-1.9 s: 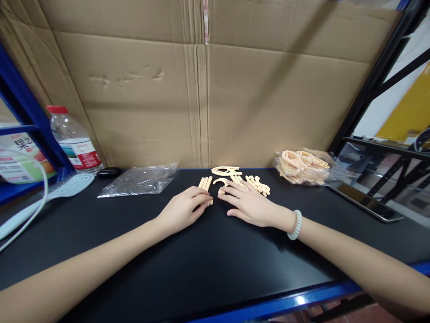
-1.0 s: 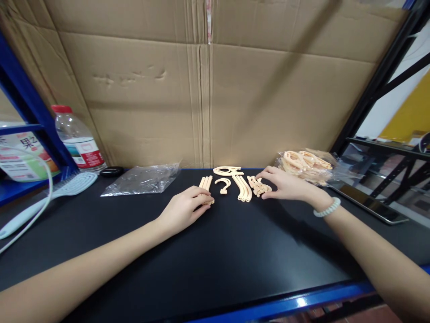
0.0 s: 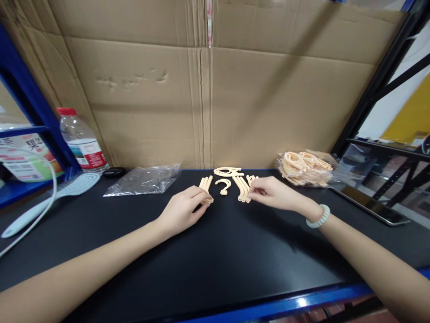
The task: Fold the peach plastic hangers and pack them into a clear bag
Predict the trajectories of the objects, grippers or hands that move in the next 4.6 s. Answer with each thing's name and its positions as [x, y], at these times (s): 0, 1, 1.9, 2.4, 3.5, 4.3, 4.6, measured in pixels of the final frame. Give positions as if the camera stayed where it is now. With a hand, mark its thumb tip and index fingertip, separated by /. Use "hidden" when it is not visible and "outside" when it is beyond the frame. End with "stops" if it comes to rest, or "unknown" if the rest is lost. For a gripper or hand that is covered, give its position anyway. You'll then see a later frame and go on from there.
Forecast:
peach folding hanger body: [228, 171] [228, 171] [230, 171] [225, 166] [227, 216] [211, 207] [223, 210]
peach hanger end piece: hidden hidden hidden hidden hidden [246, 165] [253, 178]
left hand: [208, 204]/[213, 202] [215, 221]/[220, 225] [223, 174]/[225, 170] [221, 166]/[219, 163] [226, 212]/[230, 207] [208, 192]/[209, 198] [228, 211]/[229, 210]
right hand: [248, 195]/[254, 199] [239, 224]/[247, 222] [239, 223]/[249, 222] [239, 223]/[251, 222] [232, 211]/[235, 214] [244, 185]/[249, 187] [237, 198]/[241, 195]

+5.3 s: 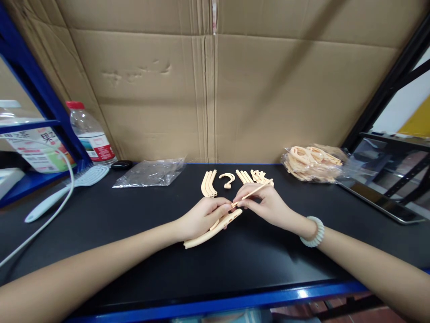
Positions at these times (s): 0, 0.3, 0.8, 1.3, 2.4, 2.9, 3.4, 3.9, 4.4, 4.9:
peach folding hanger body: [212, 230] [212, 234] [212, 224] [213, 214] [220, 210] [220, 207] stops
peach hanger end piece: [255, 190] [256, 197] [272, 175] [267, 167] hidden hidden hidden hidden hidden hidden
curved peach hanger arm: hidden hidden hidden hidden hidden [243, 205] [244, 204] [262, 175] [240, 180] [239, 177]
left hand: [234, 205]/[232, 222] [235, 209]/[227, 225] [236, 203]/[237, 216] [225, 196]/[229, 190] [224, 184]/[231, 192] [222, 187]/[223, 196] [220, 186]/[220, 195] [217, 185]/[219, 194] [218, 185]/[220, 194] [222, 187]/[224, 194]
right hand: [237, 200]/[236, 207] [240, 202]/[238, 213] [253, 181]/[247, 187] [274, 173]/[266, 163] [230, 223]/[231, 226] [239, 212]/[235, 212] [238, 209]/[237, 217] [250, 186]/[241, 184] [241, 193]/[236, 194] [241, 192]/[236, 192]

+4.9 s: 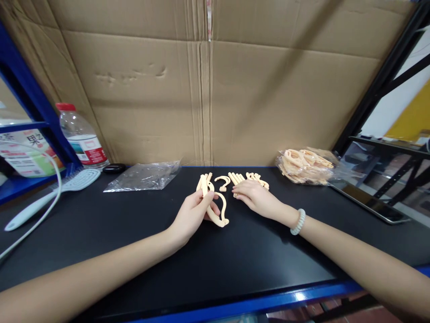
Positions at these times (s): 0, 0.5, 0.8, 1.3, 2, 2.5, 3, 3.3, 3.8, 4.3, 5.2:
peach folding hanger body: [212, 208] [216, 211] [215, 211] [213, 199] [211, 198] [206, 218] [197, 230] [195, 232] [191, 234] [211, 213] [206, 199]
peach hanger end piece: hidden hidden hidden hidden [243, 201] [247, 223] [249, 227] [248, 227] [256, 184] [257, 180] hidden
peach hanger hook: [222, 203] [227, 203] [229, 203] [224, 216] [221, 222] [208, 240] [200, 272] [197, 280] [198, 283] [250, 219] [242, 202]
left hand: [216, 190]/[219, 198] [224, 198]/[222, 204] [224, 200]/[221, 203] [217, 196]/[223, 185] [215, 196]/[221, 189] [219, 206]/[218, 205] [223, 209]/[215, 213] [222, 206]/[216, 212] [215, 191]/[211, 208] [200, 185]/[205, 195] [192, 177]/[195, 184]
right hand: [236, 195]/[232, 195] [230, 223]/[230, 228] [231, 223]/[235, 228] [232, 211]/[220, 199] [234, 191]/[234, 192] [228, 204]/[228, 218] [226, 209]/[232, 224] [228, 209]/[235, 224] [257, 169]/[246, 174] [262, 177]/[252, 180] [232, 209]/[229, 202]

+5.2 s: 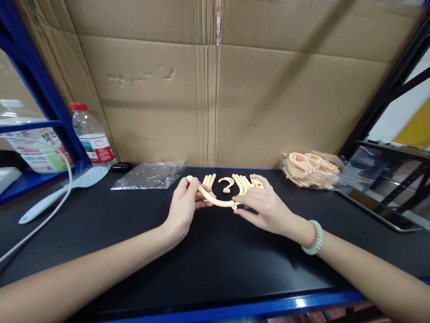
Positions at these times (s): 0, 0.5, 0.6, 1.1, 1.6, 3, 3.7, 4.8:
peach folding hanger body: [212, 199] [213, 198] [212, 199] [209, 203] [201, 188] [204, 182] hidden hidden
peach hanger hook: [247, 203] [246, 207] [246, 208] [244, 211] [249, 194] [224, 179] [225, 168] [225, 168]
pile of small peach hanger pieces: [264, 185] [264, 185] [264, 185] [264, 185] [264, 185] [264, 185] [261, 186] [261, 175]
bunch of curved peach hanger arms: [245, 187] [245, 187] [245, 187] [245, 187] [245, 187] [245, 187] [245, 187] [243, 177]
left hand: [199, 176]/[201, 184] [228, 208]/[232, 208] [228, 208]/[228, 210] [229, 210]/[228, 217] [223, 203]/[219, 208] [213, 197]/[215, 192] [212, 196]/[214, 190] [212, 194]/[214, 189]
right hand: [238, 210]/[234, 203] [238, 209]/[237, 210] [237, 212]/[237, 212] [236, 212]/[237, 220] [239, 197]/[241, 203] [225, 190]/[221, 191] [257, 191]/[248, 182] [232, 192]/[232, 178]

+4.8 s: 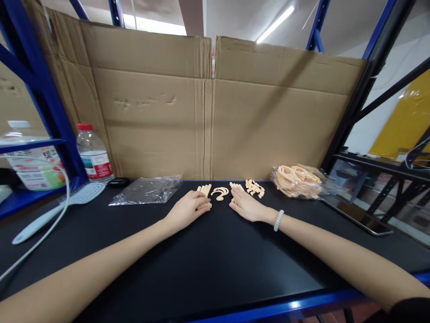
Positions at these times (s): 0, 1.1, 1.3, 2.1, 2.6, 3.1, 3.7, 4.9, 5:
left hand: [209, 207]/[211, 202] [209, 196]/[210, 191] [208, 197]/[209, 189] [197, 199]/[199, 193] [198, 199]/[200, 192] [198, 199]/[201, 193] [197, 199]/[202, 193] [204, 200]/[208, 200] [204, 200]/[208, 201]
right hand: [228, 204]/[227, 191] [216, 190]/[214, 178] [222, 198]/[215, 192] [221, 217]/[212, 219] stops

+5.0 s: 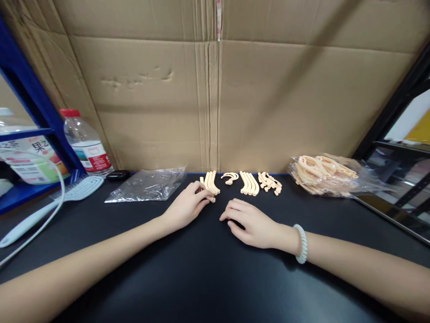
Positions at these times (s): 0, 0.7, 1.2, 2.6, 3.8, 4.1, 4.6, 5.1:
peach hanger hook: [230, 177] [230, 177] [230, 177] [239, 164] [240, 196] [239, 193] [236, 193] [236, 195]
curved peach hanger arm: [204, 186] [204, 178] [212, 190] [211, 192] [209, 201] [207, 203] [210, 210] [211, 211]
left hand: [209, 199]/[215, 199] [205, 193]/[214, 195] [221, 205]/[222, 205] [221, 204]/[214, 192] [224, 211]/[215, 205] [225, 211]/[216, 207] [226, 218]/[217, 213] [226, 219]/[217, 215]
right hand: [230, 222]/[221, 225] [231, 220]/[222, 223] [239, 189]/[232, 188] [246, 158]/[243, 162] [233, 208]/[237, 205] [234, 206]/[234, 208] [233, 208]/[237, 211] [231, 210]/[235, 211]

